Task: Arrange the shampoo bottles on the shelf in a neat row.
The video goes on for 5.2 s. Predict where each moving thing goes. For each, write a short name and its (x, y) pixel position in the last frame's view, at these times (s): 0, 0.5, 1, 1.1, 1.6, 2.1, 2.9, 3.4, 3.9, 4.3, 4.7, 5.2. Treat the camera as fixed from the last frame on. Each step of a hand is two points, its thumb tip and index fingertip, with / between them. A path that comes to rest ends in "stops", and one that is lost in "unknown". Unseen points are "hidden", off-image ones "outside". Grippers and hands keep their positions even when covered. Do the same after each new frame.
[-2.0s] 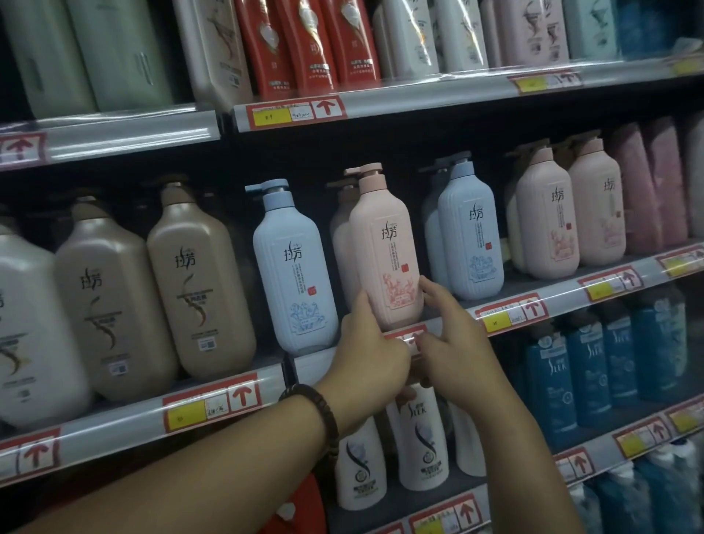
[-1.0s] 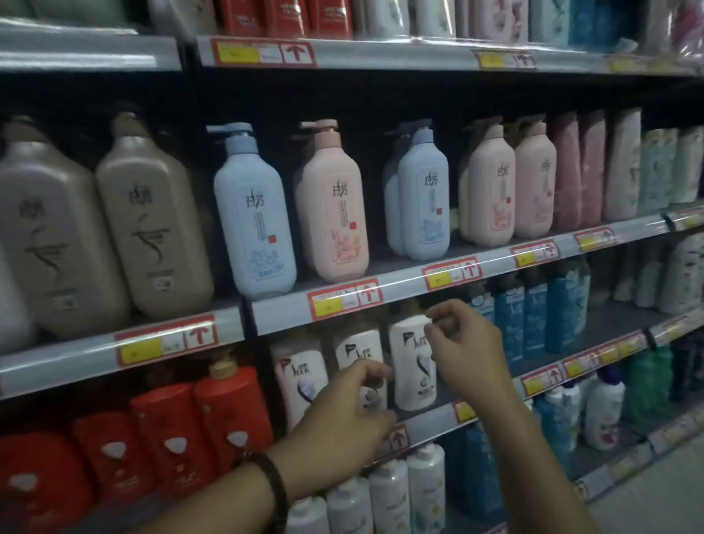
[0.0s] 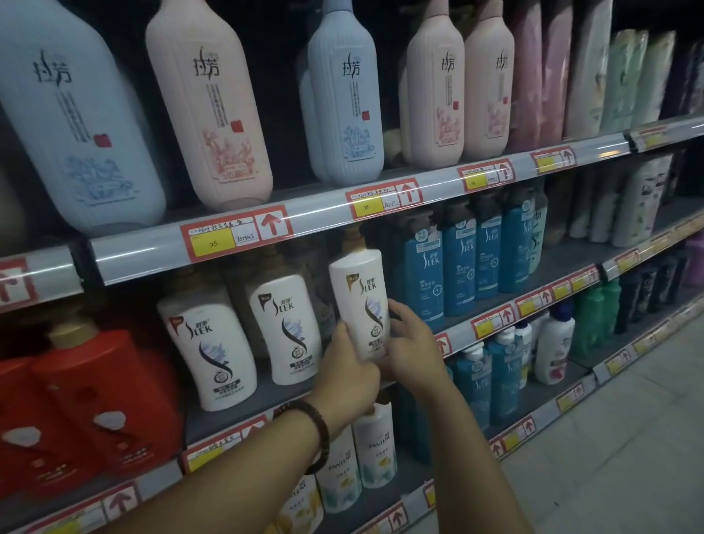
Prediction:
white Slek shampoo bottle: (361, 299) (356, 298) (356, 298) (356, 298) (356, 298) (356, 298) (356, 298) (356, 298) (356, 298) (361, 298) (345, 306) (337, 307)
white Slek shampoo bottle: (286, 324) (286, 324) (283, 318) (284, 318) (303, 316) (309, 314) (295, 325) stops
white Slek shampoo bottle: (209, 344) (209, 344) (209, 344) (209, 344) (209, 344) (209, 344) (195, 339) (211, 353) (222, 346) stops
left hand: (382, 366)/(365, 318) (301, 399)/(299, 359) (285, 401)/(289, 346) (284, 413)/(288, 350) (321, 398)/(306, 349) (330, 380)/(331, 356) (239, 414)/(217, 360) (247, 437)/(222, 374) (260, 409)/(213, 372) (258, 394)/(213, 375) (249, 383)/(216, 377) (249, 385)/(217, 377)
right hand: (369, 349)/(376, 302) (304, 320)/(321, 291) (256, 325)/(308, 295) (257, 327)/(307, 299) (277, 325)/(328, 307) (288, 323)/(339, 302) (180, 351)/(231, 325) (207, 355)/(246, 329) (364, 316)/(400, 294) (345, 341)/(377, 299) (332, 346)/(359, 308) (321, 351)/(353, 313)

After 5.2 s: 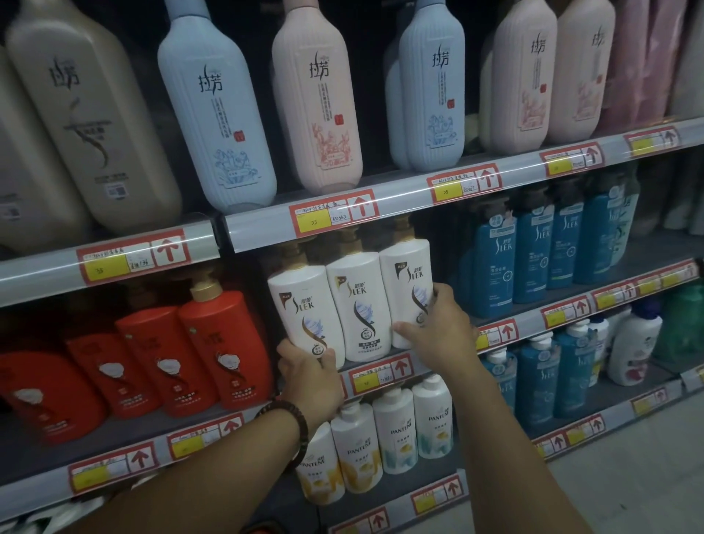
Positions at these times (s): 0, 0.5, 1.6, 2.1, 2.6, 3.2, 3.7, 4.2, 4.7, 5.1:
white Slek shampoo bottle: (408, 286) (410, 267) (413, 288) stops
red pump shampoo bottle: (167, 358) (167, 358) (167, 358) (167, 358) (167, 358) (166, 357) (147, 363) (147, 368) (160, 364) (160, 363)
left hand: (328, 349)/(301, 339) (331, 360)/(302, 345) (318, 373)/(293, 342) (233, 408)/(222, 364) (228, 418)/(221, 360) (164, 376)/(157, 365) (143, 369)/(138, 367) (142, 390)/(140, 372) (148, 390)/(151, 368) (109, 424)/(119, 387)
right hand: (392, 324)/(423, 292) (340, 274)/(376, 239) (334, 276)/(357, 263) (244, 378)/(254, 339) (233, 399)/(252, 342) (163, 439)/(188, 376) (117, 462)/(166, 384) (112, 448)/(114, 406) (138, 457)/(133, 387) (110, 459)/(124, 410)

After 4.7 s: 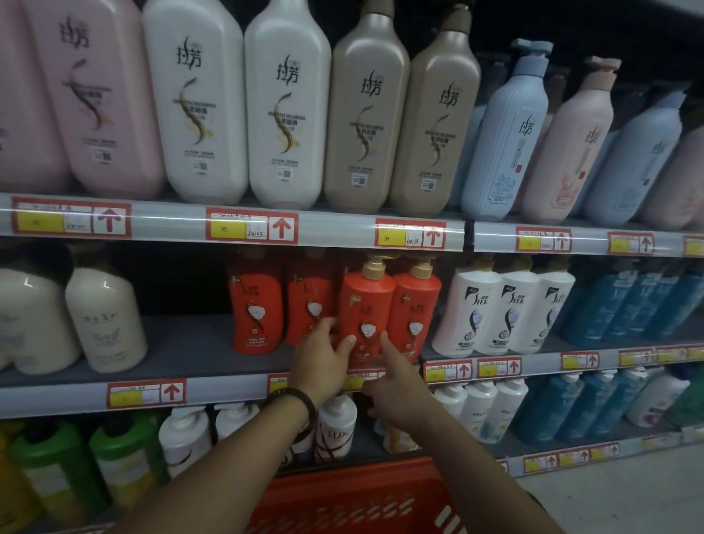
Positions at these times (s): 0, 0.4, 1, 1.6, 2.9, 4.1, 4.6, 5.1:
red pump shampoo bottle: (311, 302) (311, 302) (312, 304) (302, 317) (313, 316) stops
left hand: (353, 333)/(345, 316) (307, 351)/(314, 324) (297, 352)/(290, 298) (285, 329)/(279, 321) (316, 328)/(292, 313) (262, 329)/(245, 308) (256, 345)/(243, 315) (267, 346)/(248, 316)
right hand: (358, 382)/(361, 329) (346, 378)/(338, 344) (291, 337)/(329, 313) (310, 352)/(304, 342) (318, 385)/(333, 332) (250, 360)/(260, 326) (248, 374)/(274, 331) (278, 398)/(285, 362)

